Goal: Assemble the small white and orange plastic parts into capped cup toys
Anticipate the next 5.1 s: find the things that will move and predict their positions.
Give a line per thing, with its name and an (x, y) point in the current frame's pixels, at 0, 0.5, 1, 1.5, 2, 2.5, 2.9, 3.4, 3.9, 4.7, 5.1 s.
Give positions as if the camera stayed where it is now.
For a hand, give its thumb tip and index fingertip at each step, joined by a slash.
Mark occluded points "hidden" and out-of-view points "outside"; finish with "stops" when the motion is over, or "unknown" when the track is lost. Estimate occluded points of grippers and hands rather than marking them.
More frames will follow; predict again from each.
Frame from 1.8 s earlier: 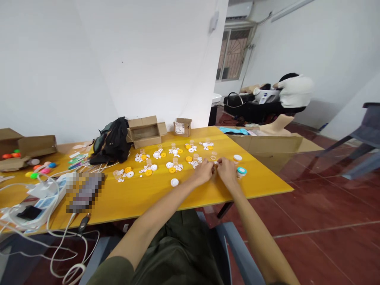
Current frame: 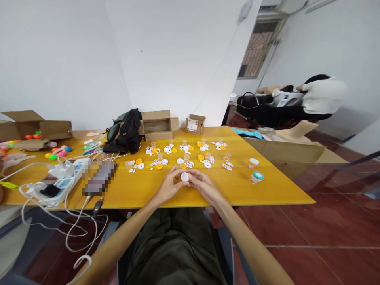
white round lid: (185, 177) (184, 178) (182, 178) (183, 180) (180, 176) (187, 175) (196, 176) hidden hidden hidden hidden
left hand: (189, 182)/(190, 173) (187, 182)/(186, 177) (186, 182)/(186, 176) (185, 185)/(188, 177) (182, 181)/(184, 174) (186, 184)/(184, 172) (185, 188)/(187, 184) (186, 189)/(186, 181) (186, 189)/(187, 183) (184, 187)/(186, 180) (186, 188)/(186, 176)
right hand: (188, 176)/(184, 173) (185, 180)/(185, 177) (182, 182)/(183, 176) (184, 186)/(184, 182) (185, 183)/(185, 180) (187, 177)/(190, 174) (198, 176)/(197, 177) (188, 182)/(184, 186) (188, 181)/(185, 186) (194, 180)/(189, 186) (185, 183)/(182, 186)

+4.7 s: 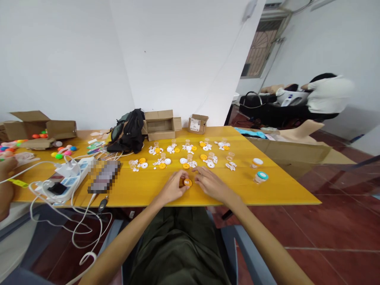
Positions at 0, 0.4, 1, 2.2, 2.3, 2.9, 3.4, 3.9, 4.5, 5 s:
orange plastic disc: (188, 183) hidden hidden (188, 182) (189, 183) (188, 182) (188, 179) (193, 179) (202, 180) hidden
right hand: (198, 180)/(193, 185) (188, 182)/(186, 185) (189, 182)/(182, 183) (189, 179)/(186, 183) (192, 178)/(189, 182) (198, 179)/(194, 182) (194, 183)/(190, 184) (197, 182)/(189, 182) (205, 183)/(199, 183) (188, 183)/(186, 183)

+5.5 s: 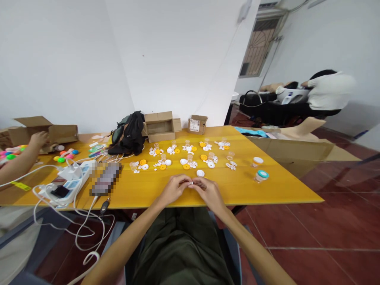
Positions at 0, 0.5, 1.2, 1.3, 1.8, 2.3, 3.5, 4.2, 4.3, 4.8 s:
white round lid: (200, 173) (200, 173) (200, 173) (200, 173) (200, 173) (200, 172) hidden hidden hidden (227, 162)
left hand: (190, 183)/(194, 185) (190, 183)/(192, 186) (193, 181)/(194, 185) (194, 180)/(195, 184) (191, 180)/(195, 183) (205, 189)/(209, 176) (246, 188)/(238, 160) (250, 165)/(233, 147) (245, 158)/(232, 147) (222, 158)/(224, 154)
right hand: (188, 183)/(189, 185) (191, 184)/(190, 186) (201, 184)/(199, 185) (201, 184)/(199, 185) (202, 184)/(198, 184) (207, 178)/(204, 181) (260, 171)/(252, 171) (260, 173)/(248, 173) (255, 172)/(245, 172) (213, 171)/(230, 158)

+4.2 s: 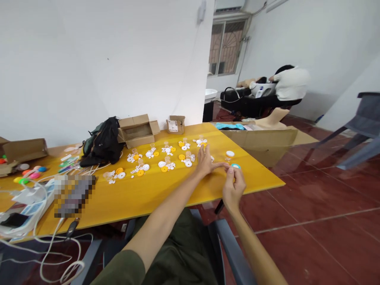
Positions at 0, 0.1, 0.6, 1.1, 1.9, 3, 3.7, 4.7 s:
white and orange cap: (230, 154) (230, 154) (230, 154) (230, 154) (230, 154) (194, 167) (156, 183) (159, 182)
clear plastic cup: (228, 159) (228, 159) (228, 159) (228, 159) (228, 159) (192, 172) (153, 188) hidden
left hand: (226, 160)/(210, 144) (221, 154)/(209, 144) (199, 157)/(202, 152) (199, 182)/(198, 172) (208, 189)/(209, 182) (199, 182)/(196, 169) (159, 189)/(161, 187) (152, 173)/(145, 161)
right hand: (230, 168)/(222, 169) (226, 168)/(220, 168) (194, 171)/(209, 155) (198, 158)/(209, 147) (209, 146)/(211, 143) (191, 170)/(190, 166) (154, 189)/(157, 182) (160, 188)/(158, 177)

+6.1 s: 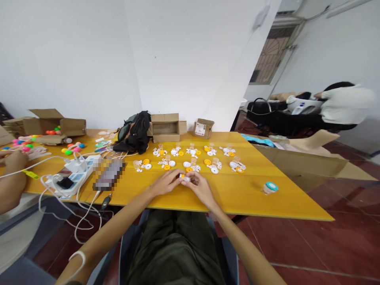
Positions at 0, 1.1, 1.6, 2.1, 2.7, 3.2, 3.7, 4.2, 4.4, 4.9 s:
left hand: (183, 180)/(187, 176) (186, 185)/(187, 182) stops
right hand: (180, 181)/(184, 178) (184, 179)/(180, 177) (184, 181)/(179, 178) (184, 181)/(180, 176) (183, 180)/(181, 175) (189, 176)/(187, 171) unknown

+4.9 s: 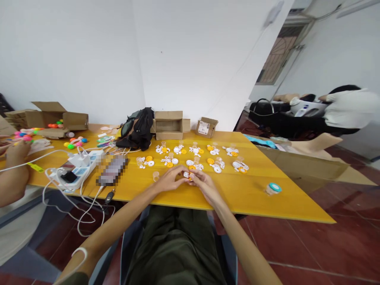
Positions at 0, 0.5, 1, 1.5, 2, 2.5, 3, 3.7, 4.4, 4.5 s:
small white gear piece: hidden (185, 176) (184, 177) (185, 177) (185, 178) (182, 175) (175, 175) (170, 177) stops
left hand: (188, 180)/(190, 175) (190, 180)/(188, 180) (191, 180)/(186, 181) (192, 180)/(187, 181) (192, 180)/(187, 181) (190, 177)/(188, 179) (177, 178)/(178, 178) (170, 181)/(175, 170) (161, 178)/(166, 169) (164, 179)/(168, 170)
right hand: (189, 175)/(186, 173) (184, 179)/(188, 177) (183, 181)/(186, 179) stops

